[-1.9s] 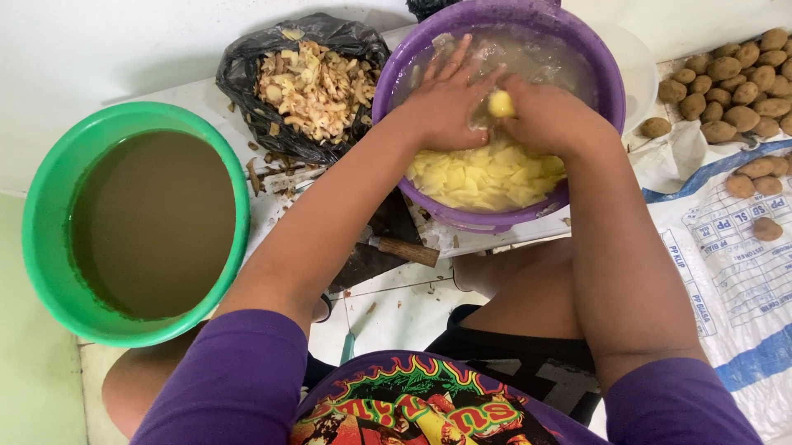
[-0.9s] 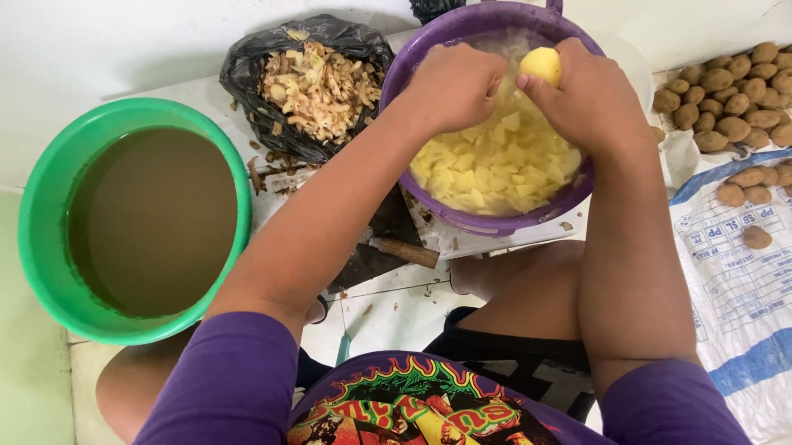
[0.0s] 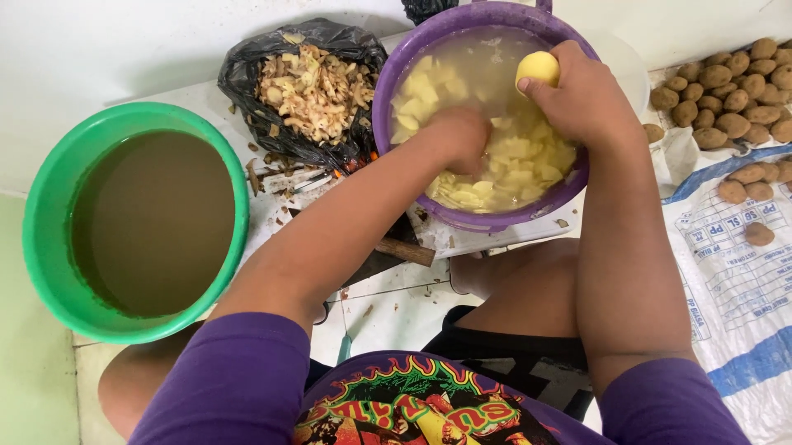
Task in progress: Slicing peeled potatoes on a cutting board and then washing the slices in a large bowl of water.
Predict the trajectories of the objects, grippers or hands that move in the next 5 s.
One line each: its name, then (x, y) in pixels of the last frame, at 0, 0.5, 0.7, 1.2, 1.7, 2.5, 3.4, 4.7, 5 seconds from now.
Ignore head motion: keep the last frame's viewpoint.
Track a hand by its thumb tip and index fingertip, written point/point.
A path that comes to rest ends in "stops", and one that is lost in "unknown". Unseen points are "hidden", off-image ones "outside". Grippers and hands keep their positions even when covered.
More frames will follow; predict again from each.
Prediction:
peeled yellow potato: (537, 72) (547, 49) (547, 46) (555, 43) (551, 50) (434, 109) (327, 243) (342, 236) (326, 236)
kitchen knife with wooden handle: (391, 246) (391, 246) (391, 246) (391, 246) (391, 246) (391, 246) (362, 241) (361, 264) (359, 267)
pile of yellow potato slices: (495, 151) (486, 152) (487, 154) (489, 154) (497, 151) (463, 148) stops
left hand: (478, 178)/(471, 156) (488, 103)/(487, 88) (493, 103)/(498, 84) (478, 109)/(499, 83) (473, 119)/(483, 115) (438, 142)/(442, 84) (340, 261)/(316, 229) (347, 258)/(326, 229) (332, 258)/(317, 225)
right hand: (527, 80)/(551, 73) (535, 57)/(559, 44) (536, 53)/(559, 41) (542, 51)/(566, 42) (541, 57)/(562, 42) (513, 76)/(518, 87) (369, 272)/(377, 249) (374, 304)/(392, 292) (374, 303)/(389, 293)

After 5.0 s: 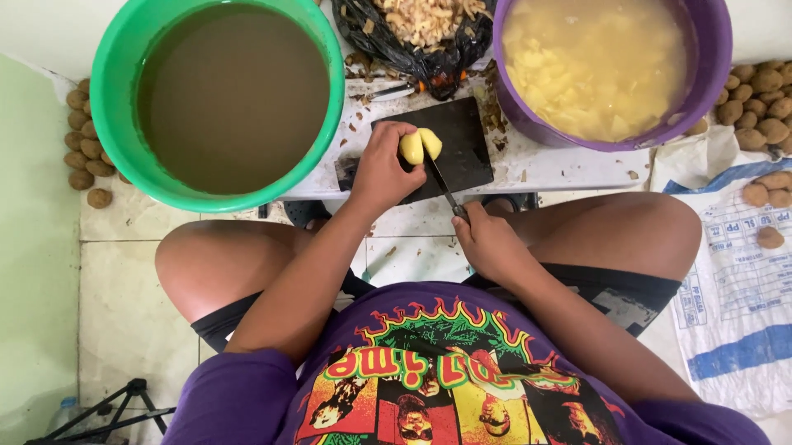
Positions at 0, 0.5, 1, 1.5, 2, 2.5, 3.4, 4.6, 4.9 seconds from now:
left hand: (419, 169)/(412, 132) (410, 173)/(432, 141) (419, 170)/(416, 146) (419, 171)/(415, 148) (420, 172)/(417, 137) (418, 176)/(410, 150) (408, 166)/(402, 152) stops
right hand: (459, 218)/(466, 215) (466, 213)/(475, 208) (464, 215)/(469, 208) (459, 222)/(468, 217) (462, 234)/(477, 237) (466, 229)/(473, 226) (455, 230)/(463, 225) stops

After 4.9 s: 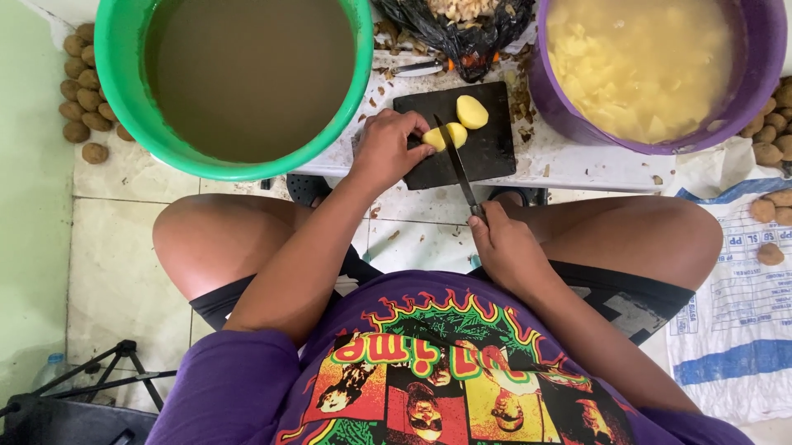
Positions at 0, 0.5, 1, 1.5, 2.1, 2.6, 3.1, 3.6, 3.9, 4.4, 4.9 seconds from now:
kitchen knife with wooden handle: (460, 171) (459, 171) (458, 181) (457, 174) (455, 188) (464, 190) (474, 185) (470, 177) stops
left hand: (428, 149)/(424, 133) (428, 149)/(425, 133) (429, 149)/(425, 133) (426, 146)/(423, 132) (425, 151)/(430, 124) (430, 146)/(453, 137) (428, 147)/(437, 129) (429, 158)/(434, 136) stops
right hand: (474, 217)/(480, 214) (471, 218)/(479, 213) (468, 225)/(477, 222) (473, 221)/(479, 217) (464, 229)/(476, 227) (485, 231)/(493, 225) (499, 233)/(504, 227) (488, 226)/(495, 220) stops

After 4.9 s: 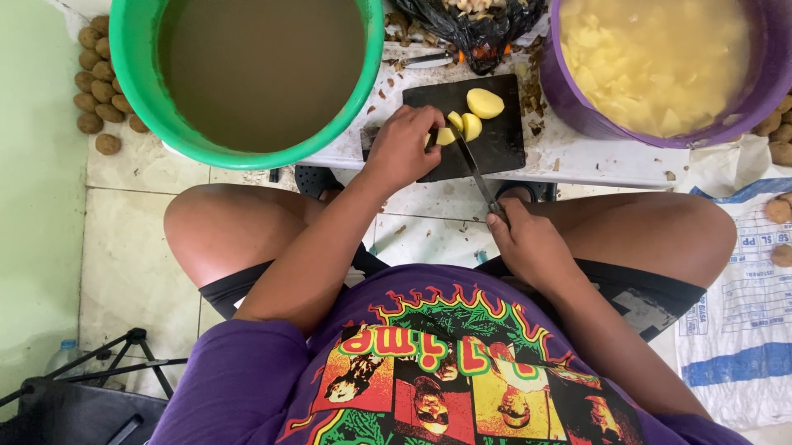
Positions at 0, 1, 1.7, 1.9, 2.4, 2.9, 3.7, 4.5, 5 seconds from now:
peeled yellow potato: (443, 136) (438, 135) (426, 133) (427, 126) (433, 126) (440, 127) (422, 121) (442, 150) (441, 141)
kitchen knife with wooden handle: (475, 172) (471, 176) (484, 172) (482, 164) (471, 177) (512, 148) (460, 176) (473, 173) (470, 171)
left hand: (437, 148)/(440, 124) (434, 145)/(433, 131) (426, 144)/(437, 118) (424, 135)/(432, 110) (431, 137)/(440, 110) (447, 135)/(451, 101) (415, 131)/(427, 114) (436, 159)/(442, 143) (430, 145)/(435, 136)
right hand: (491, 215)/(499, 209) (488, 217)/(495, 215) (499, 215)/(507, 209) (499, 209)/(504, 203) (490, 224)/(496, 217) (521, 199)/(513, 196) (482, 222)/(484, 208) (489, 213)/(493, 203) (487, 216)/(491, 207)

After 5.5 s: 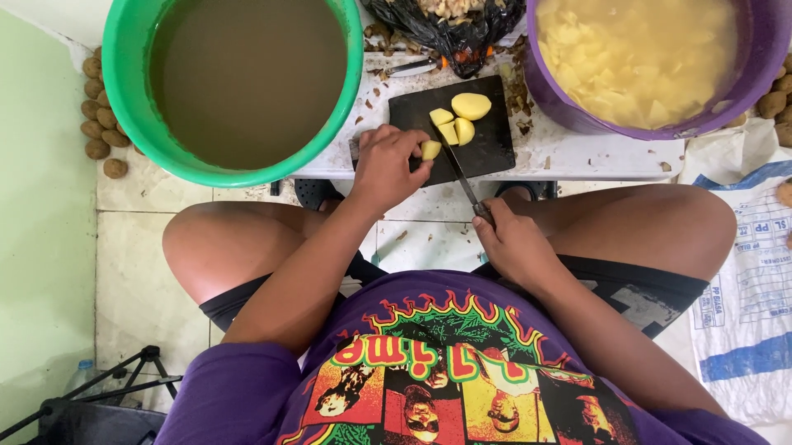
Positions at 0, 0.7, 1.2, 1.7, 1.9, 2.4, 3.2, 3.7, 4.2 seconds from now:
kitchen knife with wooden handle: (462, 177) (447, 178) (447, 179) (453, 182) (454, 175) (450, 181) stops

